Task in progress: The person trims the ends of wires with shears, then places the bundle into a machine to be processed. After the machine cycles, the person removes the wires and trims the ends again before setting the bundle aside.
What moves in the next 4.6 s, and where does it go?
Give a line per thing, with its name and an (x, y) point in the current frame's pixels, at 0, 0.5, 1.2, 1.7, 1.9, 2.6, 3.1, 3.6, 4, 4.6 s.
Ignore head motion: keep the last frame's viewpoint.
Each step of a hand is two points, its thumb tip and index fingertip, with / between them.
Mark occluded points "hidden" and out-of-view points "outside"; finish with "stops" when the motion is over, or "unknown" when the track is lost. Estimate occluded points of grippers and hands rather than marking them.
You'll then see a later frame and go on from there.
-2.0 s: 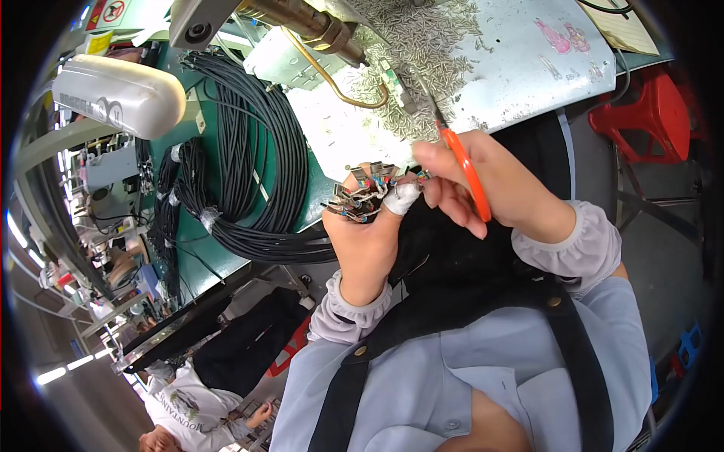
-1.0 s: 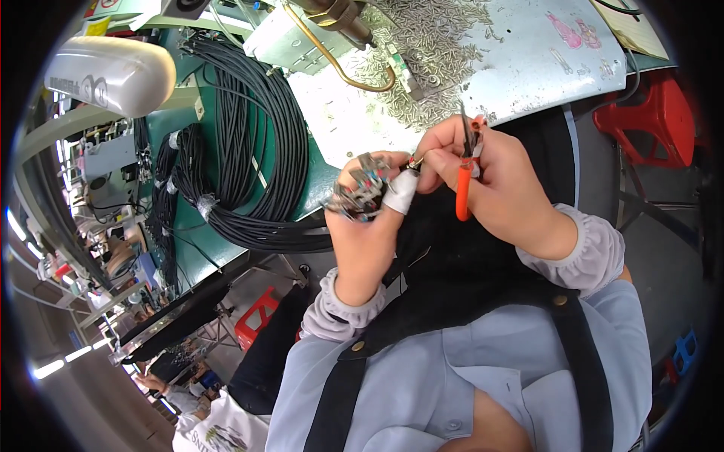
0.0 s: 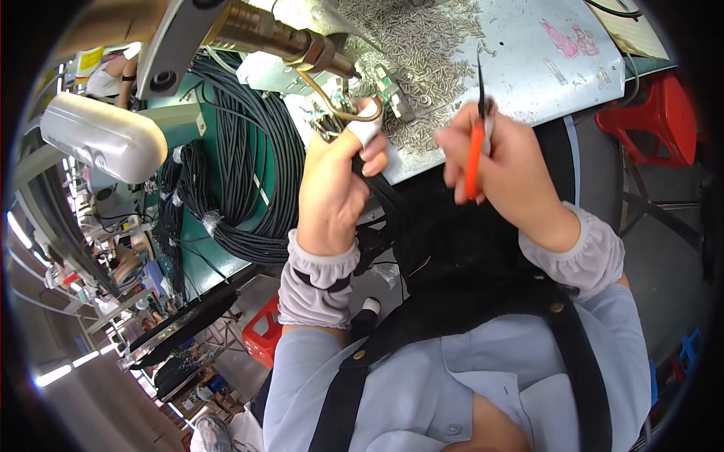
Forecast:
orange-handled shears: (480, 130) (414, 70) (444, 96) (480, 160) (499, 152) (475, 245) (473, 203) (485, 216) (450, 221) (459, 197)
bundle of black cables with connector ends: (334, 122) (329, 107) (320, 135) (416, 186) (423, 191) (376, 204) (362, 212) (353, 219) (360, 214) (347, 207)
left hand: (370, 117)/(370, 106) (364, 103)/(362, 98) (369, 130)/(375, 115) (436, 199)/(435, 179) (427, 201)/(422, 184) (415, 217)/(411, 208) (405, 204)/(394, 190) (402, 208)/(390, 189) (404, 197)/(388, 182) (403, 205)/(386, 185)
right hand: (436, 150)/(447, 158) (407, 90)/(409, 89) (423, 110)/(425, 112) (439, 148)/(448, 152) (464, 149)/(467, 164) (453, 195)/(419, 183) (435, 193)/(430, 182) (432, 196)/(429, 187) (431, 188)/(426, 174) (443, 213)/(469, 195)

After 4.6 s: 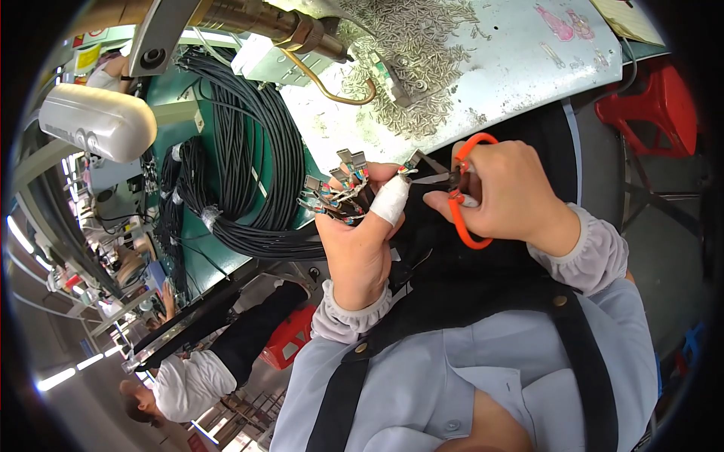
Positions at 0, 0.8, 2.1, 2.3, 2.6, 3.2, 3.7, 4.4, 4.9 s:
orange-handled shears: (458, 183) (406, 50) (453, 160) (471, 218) (449, 143) (453, 223) (462, 168) (462, 183) (456, 196)
bundle of black cables with connector ends: (343, 194) (324, 96) (367, 190) (373, 200) (356, 205) (345, 184) (349, 189) (344, 201) (338, 184)
left hand: (400, 190)/(383, 171) (356, 88)/(358, 87) (407, 178)/(409, 152) (417, 191)/(421, 168) (399, 178)/(395, 165) (397, 186)/(389, 172) (397, 183)/(389, 171) (397, 189)/(385, 172) (396, 184)/(385, 163)
right hand: (442, 200)/(468, 180) (394, 69)/(407, 79) (418, 160)/(410, 153) (417, 176)/(416, 167) (417, 159)/(441, 170) (436, 176)/(420, 167) (422, 167)/(422, 164) (440, 199)/(456, 182) (429, 225)/(460, 199)

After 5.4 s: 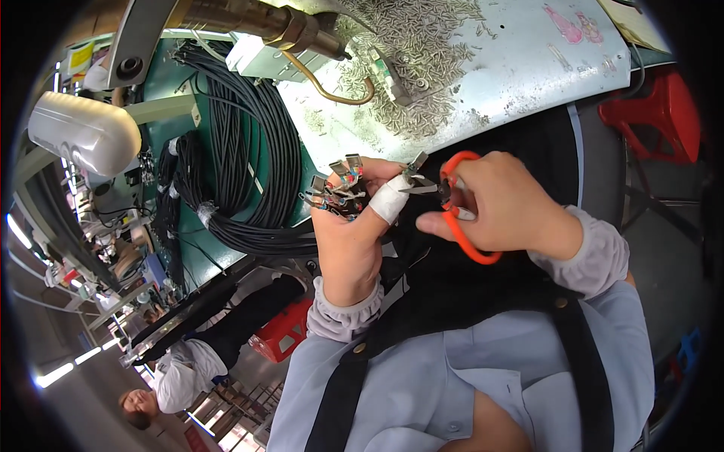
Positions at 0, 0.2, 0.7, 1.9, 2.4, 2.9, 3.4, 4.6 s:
orange-handled shears: (449, 199) (455, 192) (443, 189) (409, 43) (402, 50) (457, 75) (450, 140) (462, 189)
bundle of black cables with connector ends: (337, 192) (338, 197) (337, 198) (320, 96) (317, 101) (310, 135) (354, 206) (361, 228)
left hand: (397, 194)/(386, 171) (398, 191)/(385, 170) (397, 185)/(384, 165) (350, 87)/(353, 85) (355, 89)/(357, 88) (367, 119)/(373, 107) (390, 176)/(387, 165) (399, 188)/(387, 178)
right hand: (436, 236)/(467, 202) (428, 215)/(459, 186) (419, 208)/(457, 194) (390, 62)/(403, 76) (399, 66)/(394, 70) (427, 85)/(433, 87) (419, 169)/(434, 181) (424, 171)/(422, 165)

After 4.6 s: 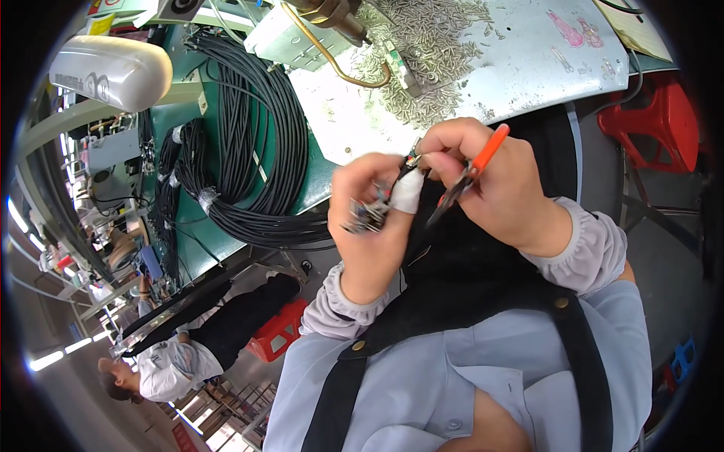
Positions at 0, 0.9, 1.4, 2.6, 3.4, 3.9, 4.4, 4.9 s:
orange-handled shears: (469, 175) (482, 85) (413, 40) (470, 132) (465, 176) (505, 162) (509, 168) (500, 156)
bundle of black cables with connector ends: (369, 211) (334, 91) (332, 81) (368, 188) (357, 175) (420, 187) (450, 206) (452, 197)
left hand: (408, 174)/(397, 162) (377, 81)/(378, 78) (371, 71)/(371, 78) (415, 164)/(408, 152) (406, 173)/(402, 168) (436, 187)/(410, 163) (456, 203)/(421, 190) (461, 199)/(421, 185)
right hand: (433, 158)/(432, 150) (450, 86)/(456, 98) (410, 57)/(413, 66) (433, 147)/(443, 163) (435, 167)/(420, 150) (458, 158)/(450, 148) (467, 155)/(474, 161) (467, 156)/(477, 161)

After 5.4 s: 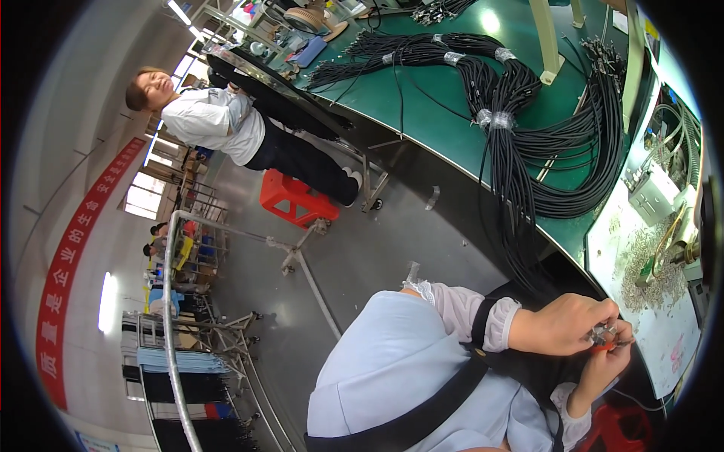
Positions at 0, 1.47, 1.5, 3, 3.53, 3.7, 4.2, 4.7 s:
orange-handled shears: (608, 345) (593, 350) (594, 350) (657, 292) (655, 272) (654, 273) (648, 324) (632, 322)
bundle of black cables with connector ends: (602, 334) (574, 299) (574, 299) (633, 234) (632, 231) (633, 231) (615, 250) (588, 291)
left hand: (597, 337)/(607, 317) (584, 313)/(599, 302) (584, 315)/(598, 303) (641, 256)/(641, 252) (640, 255)/(637, 251) (641, 256)/(637, 252) (626, 280)/(624, 282) (605, 308)/(612, 300)
right hand: (609, 325)/(606, 330) (600, 323)/(607, 322) (600, 323)/(607, 322) (647, 287)/(642, 292) (649, 274)/(646, 271) (646, 276)/(644, 273) (648, 309)/(647, 310) (623, 312)/(618, 327)

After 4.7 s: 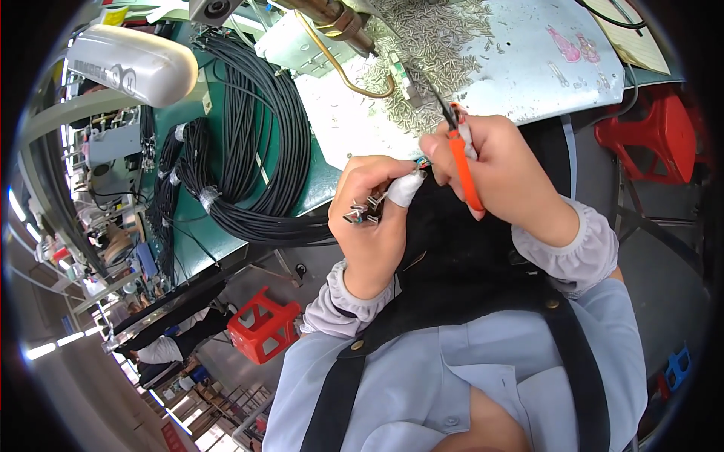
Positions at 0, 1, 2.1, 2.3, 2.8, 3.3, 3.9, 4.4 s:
orange-handled shears: (456, 138) (471, 165) (455, 70) (419, 56) (415, 68) (516, 107) (489, 155) (481, 159)
bundle of black cables with connector ends: (366, 208) (356, 206) (333, 100) (330, 90) (326, 101) (331, 160) (387, 184) (359, 194)
left hand: (414, 177)/(404, 166) (407, 184)/(394, 167) (375, 88)/(377, 84) (374, 84)/(373, 83) (368, 96)/(364, 94) (381, 136)/(387, 117) (431, 205)/(397, 147) (416, 195)/(409, 174)
right hand: (427, 154)/(450, 166) (432, 174)/(428, 164) (436, 87)/(446, 106) (411, 70)/(419, 80) (412, 81)/(416, 86) (489, 87)/(479, 88) (435, 173)/(433, 154) (437, 169)/(442, 180)

